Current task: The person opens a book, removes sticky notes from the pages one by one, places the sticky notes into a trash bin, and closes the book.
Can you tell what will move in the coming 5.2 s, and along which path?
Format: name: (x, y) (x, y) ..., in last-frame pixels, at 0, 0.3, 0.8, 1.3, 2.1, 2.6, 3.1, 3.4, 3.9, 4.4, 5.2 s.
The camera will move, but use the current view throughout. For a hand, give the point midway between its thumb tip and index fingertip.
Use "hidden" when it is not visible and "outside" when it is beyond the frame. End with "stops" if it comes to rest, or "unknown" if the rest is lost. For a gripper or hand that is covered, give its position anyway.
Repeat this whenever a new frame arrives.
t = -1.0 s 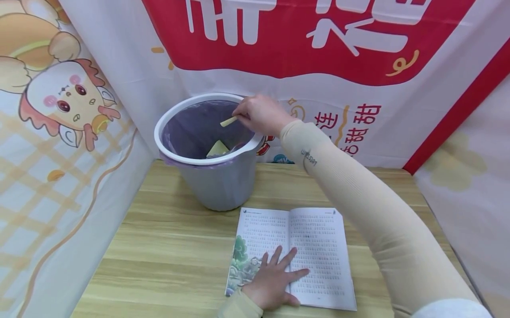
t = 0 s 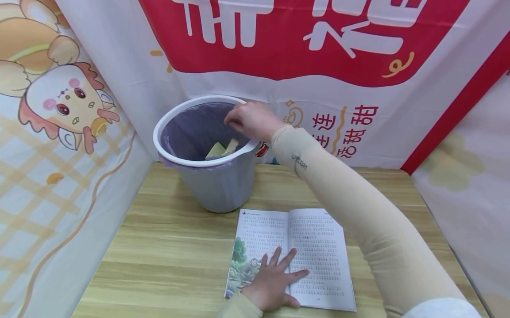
orange and white paperback book: (288, 258) (288, 258) (288, 258) (288, 258) (288, 258) (288, 258) (292, 256) (293, 255) (291, 255) (279, 253) (264, 251)
right hand: (224, 127) (229, 120) (276, 126) (346, 179) (352, 252) (346, 259) (346, 259) (345, 257) (336, 251) (300, 239) (250, 238)

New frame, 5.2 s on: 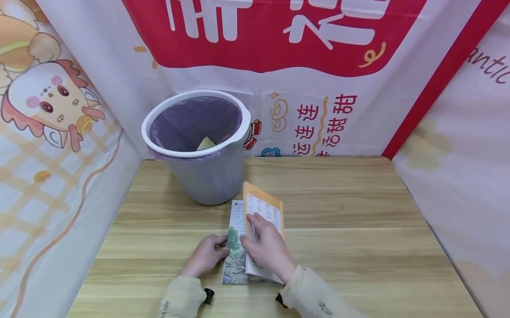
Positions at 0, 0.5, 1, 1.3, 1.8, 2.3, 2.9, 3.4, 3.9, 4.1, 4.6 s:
orange and white paperback book: (255, 238) (255, 240) (255, 241) (255, 241) (255, 241) (255, 241) (256, 241) (258, 239) (274, 229) (293, 219) (352, 200)
left hand: (227, 242) (225, 239) (226, 241) (227, 240) (227, 240) (227, 241) (227, 240) (228, 239) (237, 239) (237, 238) (228, 232)
right hand: (241, 224) (237, 246) (239, 248) unknown

